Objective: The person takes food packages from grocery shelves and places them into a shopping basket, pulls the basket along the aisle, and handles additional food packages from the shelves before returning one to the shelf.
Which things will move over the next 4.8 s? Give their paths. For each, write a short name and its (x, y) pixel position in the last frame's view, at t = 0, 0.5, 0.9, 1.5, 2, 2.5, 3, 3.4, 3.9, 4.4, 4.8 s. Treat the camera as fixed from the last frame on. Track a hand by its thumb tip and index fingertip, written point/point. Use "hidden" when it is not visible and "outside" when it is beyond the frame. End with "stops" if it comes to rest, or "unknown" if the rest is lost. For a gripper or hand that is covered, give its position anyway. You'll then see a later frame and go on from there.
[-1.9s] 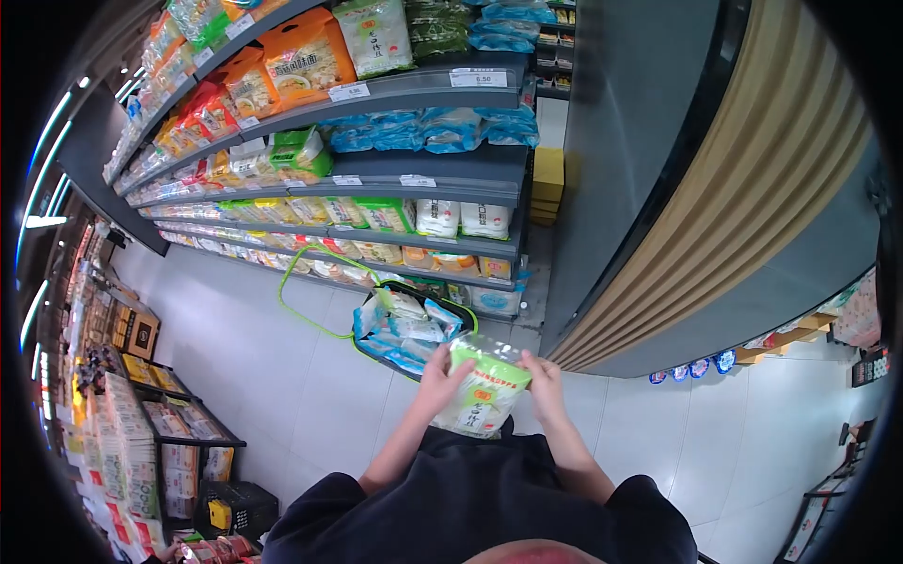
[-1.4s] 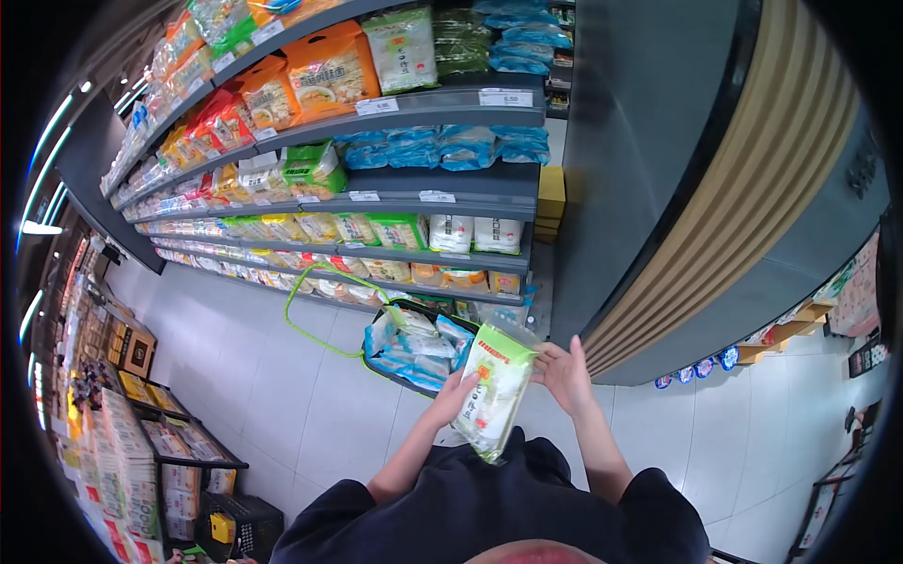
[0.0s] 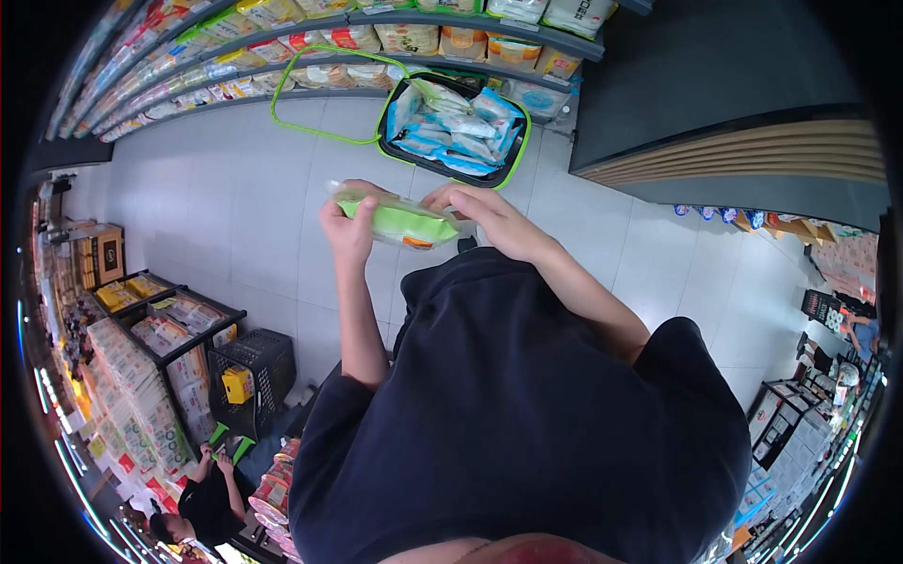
green and white vermicelli packet: (399, 220) (442, 140) (462, 113) (432, 122) (422, 113) stops
left hand: (375, 195)/(376, 195) (417, 123)/(397, 141) (449, 107)/(453, 113) (424, 110)/(425, 117) (405, 114)/(405, 117) (389, 129)/(390, 130) (384, 132)/(390, 134) (355, 112)/(362, 112) (346, 46)/(357, 46) outside outside
right hand: (451, 204)/(430, 211) (469, 129)/(467, 131) (472, 110)/(470, 105) (542, 153)/(542, 159) (517, 245)/(516, 248) outside unknown

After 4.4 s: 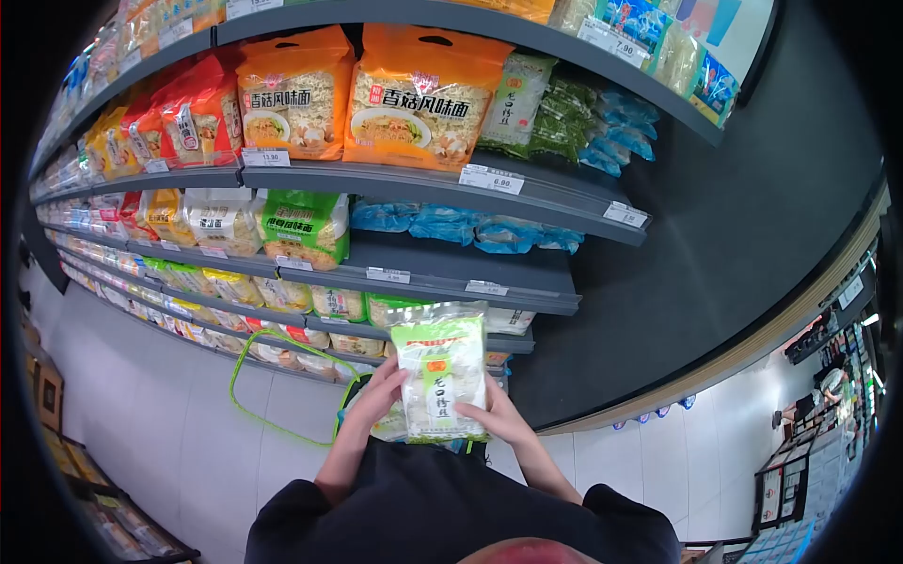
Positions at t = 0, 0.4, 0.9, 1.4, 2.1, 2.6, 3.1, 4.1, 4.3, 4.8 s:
green and white vermicelli packet: (442, 374) (440, 393) (445, 381) (456, 418) (465, 384) (463, 391) (437, 423) (428, 412) (438, 425) (440, 423)
left hand: (401, 367)/(417, 355) (423, 368)/(426, 364) (422, 391)/(423, 379) (443, 406)/(458, 418) (448, 379)/(446, 375) (455, 366)/(475, 376) (443, 412)/(458, 421) (424, 403)/(429, 412) (431, 415)/(432, 424) (440, 424)/(439, 432)
right hand: (460, 408)/(464, 373) (464, 374)/(458, 373) (517, 349)/(470, 353) (482, 383)/(463, 372) (513, 361)/(493, 356) (502, 361)/(482, 354) (476, 381)/(464, 373) (453, 419)/(450, 413) (463, 429)/(462, 424) (529, 446)/(525, 448)

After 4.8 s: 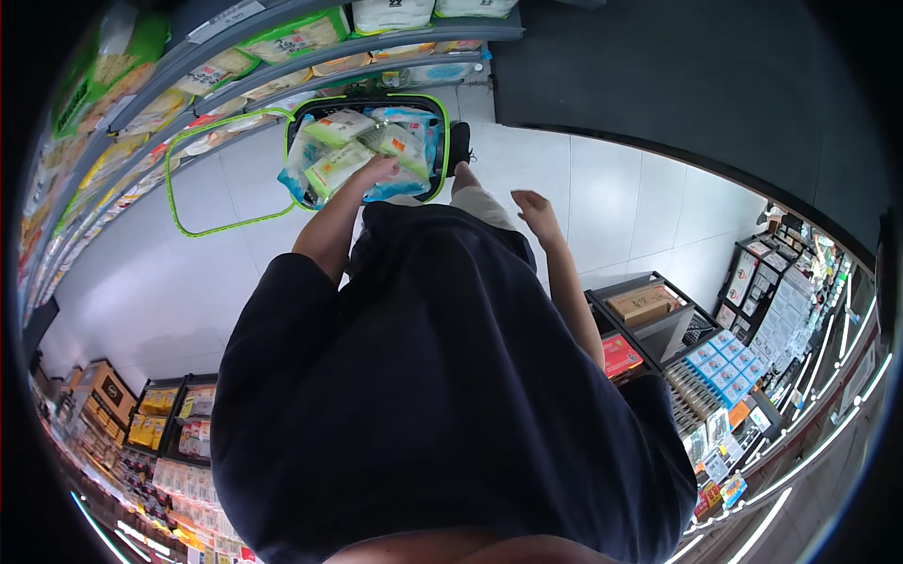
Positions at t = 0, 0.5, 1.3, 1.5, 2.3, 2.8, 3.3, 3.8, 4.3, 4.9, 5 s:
green and white vermicelli packet: hidden hidden hidden hidden hidden hidden (377, 160) (399, 165) (418, 139) (428, 117) (437, 118)
left hand: (396, 158)/(398, 168) (396, 155)/(400, 158) (347, 189)/(348, 191) (321, 200)/(326, 198) (282, 234)/(289, 230) (251, 195)/(269, 167) (368, 173)/(333, 134) (356, 149)/(349, 126) (362, 100)/(332, 74) (374, 79)/(361, 57) (383, 72)/(373, 50)
right hand: (516, 197)/(512, 195) (538, 224)/(534, 224) (533, 125)/(523, 114) unknown

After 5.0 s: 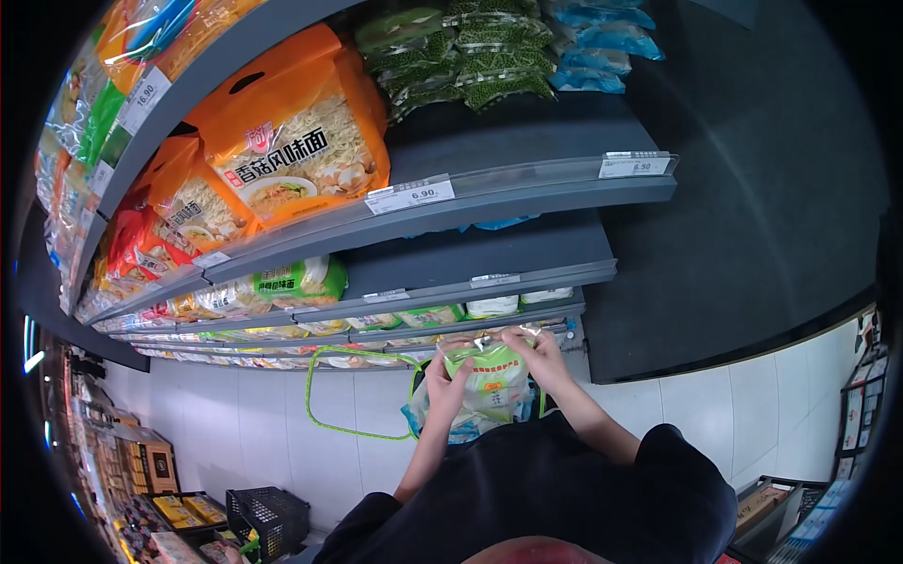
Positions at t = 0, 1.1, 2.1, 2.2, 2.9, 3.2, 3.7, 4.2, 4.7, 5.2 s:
green and white vermicelli packet: (490, 382) (444, 420) (480, 403) (484, 408) (484, 419) (472, 413) (450, 427) (430, 434) (427, 419) (432, 417)
left hand: (470, 359)/(466, 347) (414, 399)/(413, 395) (452, 397)/(452, 396) (460, 403)/(460, 403) (471, 421)/(470, 418) (450, 414)/(443, 410) (439, 424)/(449, 429) (422, 442)/(425, 445) (421, 427)/(427, 428) (432, 428)/(436, 429)
right hand: (508, 339)/(499, 340) (456, 391)/(450, 391) (497, 374)/(496, 389) (505, 380)/(506, 390) (503, 422)/(508, 418) (492, 412)/(493, 410) (464, 435)/(467, 432) (468, 432)/(471, 430) (514, 413)/(514, 414) (557, 425)/(558, 426)

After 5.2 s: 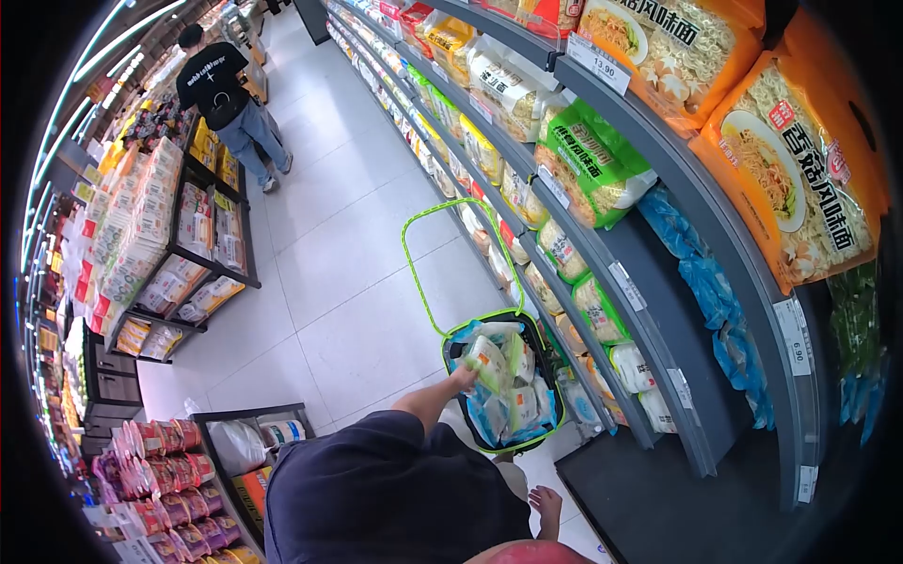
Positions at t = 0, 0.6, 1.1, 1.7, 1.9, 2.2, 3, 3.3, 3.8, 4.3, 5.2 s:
left hand: (479, 370)/(477, 372) (480, 383)/(476, 387) (475, 381)/(471, 388) (465, 384)/(462, 383) (473, 392)/(471, 396) (478, 395)/(472, 398) (457, 384)/(455, 388) (446, 382)/(445, 383) (425, 373)/(426, 374) (427, 378)/(428, 380) (404, 339)/(405, 342)
right hand: (540, 489)/(537, 488) (536, 504)/(534, 503) (530, 510)/(527, 509) (528, 509)/(525, 508) (527, 509)/(524, 508) (527, 508)/(525, 508) (535, 496)/(532, 496) (546, 480)/(539, 479) (561, 459)/(558, 457) (541, 480)/(541, 478) (518, 492)/(518, 491)

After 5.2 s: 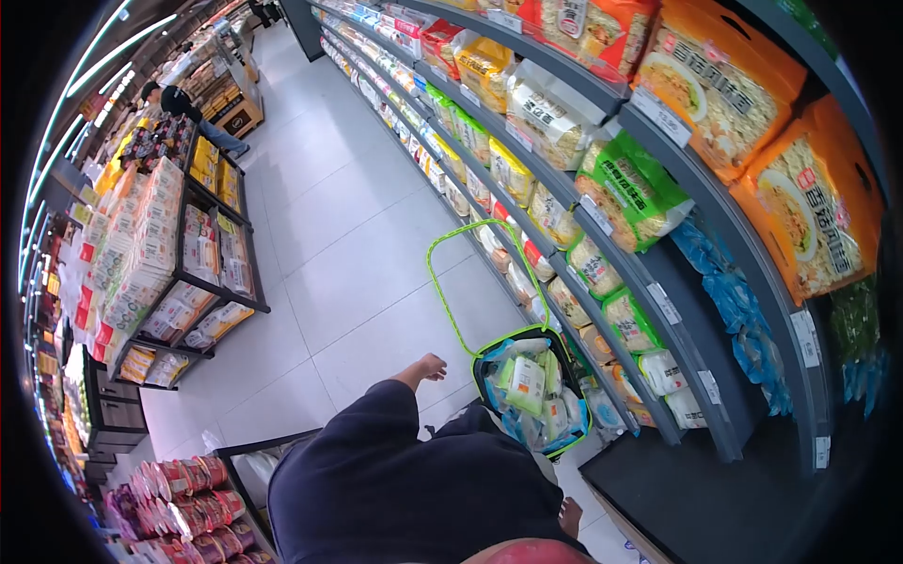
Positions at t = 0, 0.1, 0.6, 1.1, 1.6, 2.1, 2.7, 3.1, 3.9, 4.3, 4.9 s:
black shopping basket with green handle: (532, 393) (532, 393) (532, 393) (532, 393) (532, 393) (532, 393) (532, 393) (532, 393) (527, 380) stops
left hand: (446, 363)/(446, 366) (448, 353)/(448, 356) (452, 370)/(451, 371) (457, 418)/(456, 416) (391, 435)/(394, 434) (377, 384)/(383, 385) (319, 363)/(324, 366) (319, 341)/(324, 344) (316, 238)/(321, 245) (302, 223)/(305, 228) (358, 164)/(361, 170)
right hand: (566, 497)/(564, 496) (553, 502)/(552, 500) (528, 511)/(526, 508) (507, 539)/(505, 536) (501, 540)/(500, 534) (451, 519)/(449, 517) (431, 470)/(432, 471) (437, 444)/(435, 446) (436, 261)/(437, 267) (410, 258)/(412, 266) (426, 226)/(424, 235)

